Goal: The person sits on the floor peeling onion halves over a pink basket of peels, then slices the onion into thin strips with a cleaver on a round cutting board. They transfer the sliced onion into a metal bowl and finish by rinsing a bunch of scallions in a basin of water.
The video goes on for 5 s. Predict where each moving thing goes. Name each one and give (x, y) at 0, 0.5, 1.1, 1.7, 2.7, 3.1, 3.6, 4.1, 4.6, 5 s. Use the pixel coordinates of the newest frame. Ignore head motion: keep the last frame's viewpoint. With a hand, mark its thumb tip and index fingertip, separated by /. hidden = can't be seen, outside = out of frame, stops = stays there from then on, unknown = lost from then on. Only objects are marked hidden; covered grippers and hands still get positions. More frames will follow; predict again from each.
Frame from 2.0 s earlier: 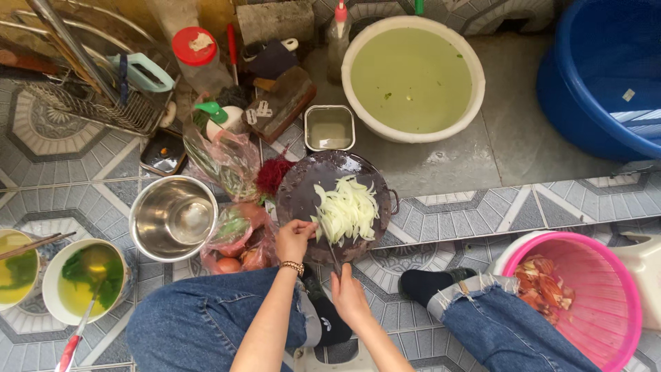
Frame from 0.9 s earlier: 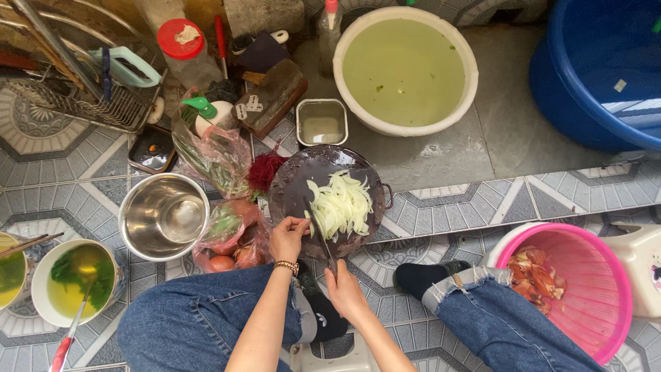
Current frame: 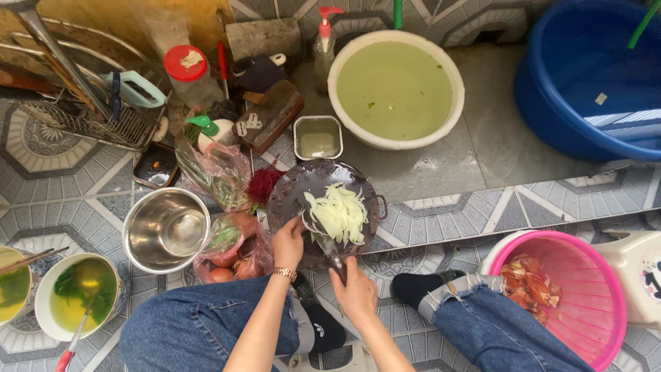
steel cleaver: (326, 246) (341, 239) (359, 235) (372, 218) (358, 238) (358, 223) (213, 222) (201, 215) (235, 221) (304, 193)
pile of sliced onion: (339, 214) (344, 210) (336, 214) (340, 213) (341, 214) (331, 186) (179, 210) (185, 229) (176, 233) (176, 233)
left hand: (304, 214)/(305, 204) (332, 201)/(312, 196) (321, 215)/(318, 199) (337, 249)/(310, 180) (351, 234)/(336, 186) (335, 214)/(316, 166) (194, 225)/(152, 188) (154, 225)/(158, 215) (207, 221)/(200, 199) (195, 210)/(173, 189)
right hand: (332, 269)/(345, 264) (352, 276)/(363, 268) (373, 277)/(364, 279) (374, 243)/(383, 243) (356, 260)/(361, 262) (354, 242)/(361, 243) (216, 238)/(225, 236) (221, 235)/(225, 228) (246, 238)/(252, 251) (330, 226)/(332, 213)

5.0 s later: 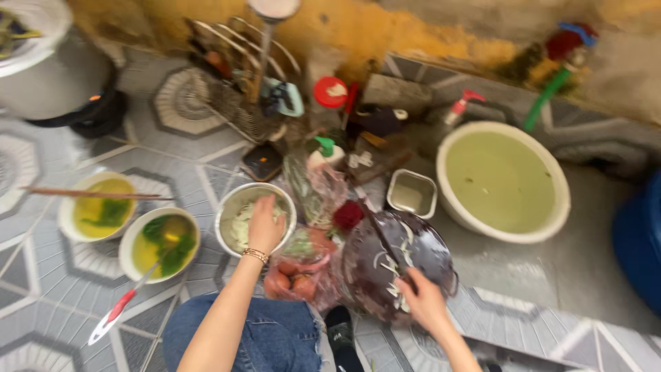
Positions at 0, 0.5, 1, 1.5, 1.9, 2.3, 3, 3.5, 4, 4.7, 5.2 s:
steel cleaver: (383, 238) (412, 260) (411, 278) (420, 303) (401, 316) (393, 311) (292, 237) (421, 281) (417, 303) (383, 291) (299, 256)
left hand: (289, 212)/(279, 187) (377, 221)/(384, 213) (386, 261)/(391, 246) (410, 307)/(380, 250) (410, 305)/(385, 247) (408, 292)/(384, 241) (264, 210)/(246, 197) (342, 234)/(348, 227) (407, 296)/(400, 256) (403, 285)/(381, 243) (289, 232)/(292, 205)
right hand: (398, 280)/(403, 268) (432, 296)/(429, 273) (434, 329)/(433, 304) (420, 340)/(425, 321) (393, 333)/(396, 318) (386, 333)/(390, 315) (309, 267)/(314, 252) (418, 317)/(426, 303) (414, 340)/(414, 331) (381, 326)/(379, 319) (311, 285)/(306, 281)

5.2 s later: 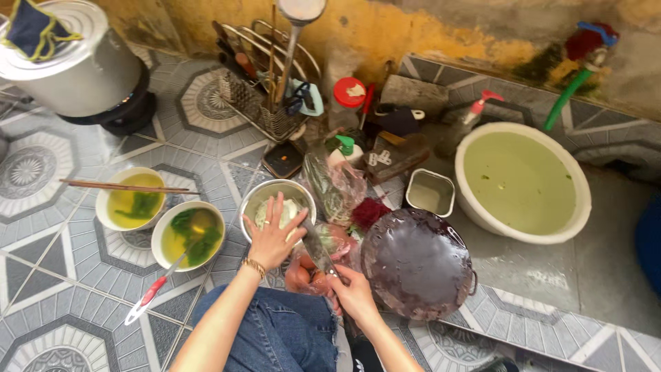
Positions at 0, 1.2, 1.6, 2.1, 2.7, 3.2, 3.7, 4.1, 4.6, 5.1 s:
steel cleaver: (318, 250) (425, 246) stops
bunch of scallions: (328, 187) (328, 187) (328, 187) (327, 197) (340, 197) (347, 191) (338, 203) (340, 196) (341, 198) (340, 186)
thin translucent plastic bag: (336, 185) (323, 187) (323, 200) (321, 195) (330, 202) (332, 203) (330, 204) (330, 204) (326, 202) (331, 209)
left hand: (311, 226)/(314, 201) (342, 251)/(358, 235) (353, 251)/(353, 239) (336, 248)/(329, 239) (346, 257)/(344, 250) (348, 261)/(353, 253) (334, 264)/(340, 258) (332, 245)/(326, 236) (333, 248)/(328, 233) (335, 242)/(328, 227)
right hand: (329, 279)/(324, 275) (384, 234)/(379, 228) (345, 211)/(339, 203) (325, 228)/(342, 198) (337, 218)/(341, 213) (345, 199)/(343, 203) (346, 246)/(342, 224) (349, 224)/(350, 213) (337, 235)/(346, 220) (349, 202)/(349, 207)

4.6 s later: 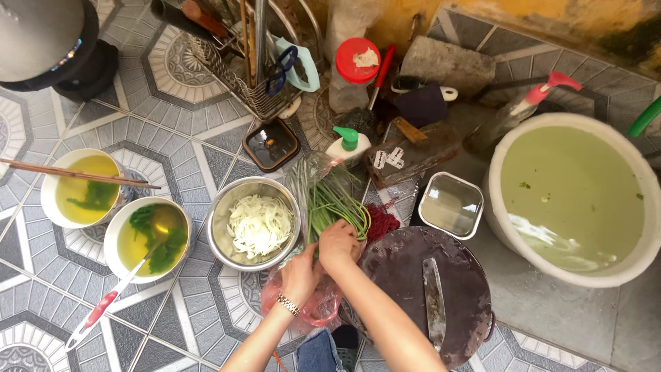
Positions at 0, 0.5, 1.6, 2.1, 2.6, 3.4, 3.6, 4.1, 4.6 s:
bunch of scallions: (333, 210) (329, 204) (341, 230) (330, 226) (327, 227) (345, 243) (350, 247) outside (660, 182)
left hand: (323, 258)/(319, 238) (326, 252)/(320, 231) (346, 234)/(358, 236) (330, 224)/(331, 225) (312, 232)/(327, 232) (350, 247)/(359, 246) (352, 244)/(367, 241) (337, 244)/(349, 239) (529, 248)/(525, 228)
right hand: (331, 239)/(343, 221) (347, 207)/(347, 210) (342, 298)/(356, 245) (363, 223)/(390, 214) (397, 215)/(400, 207) (343, 285)/(352, 251) (350, 304)/(370, 243) (605, 303)/(578, 262) (567, 240)/(604, 203)

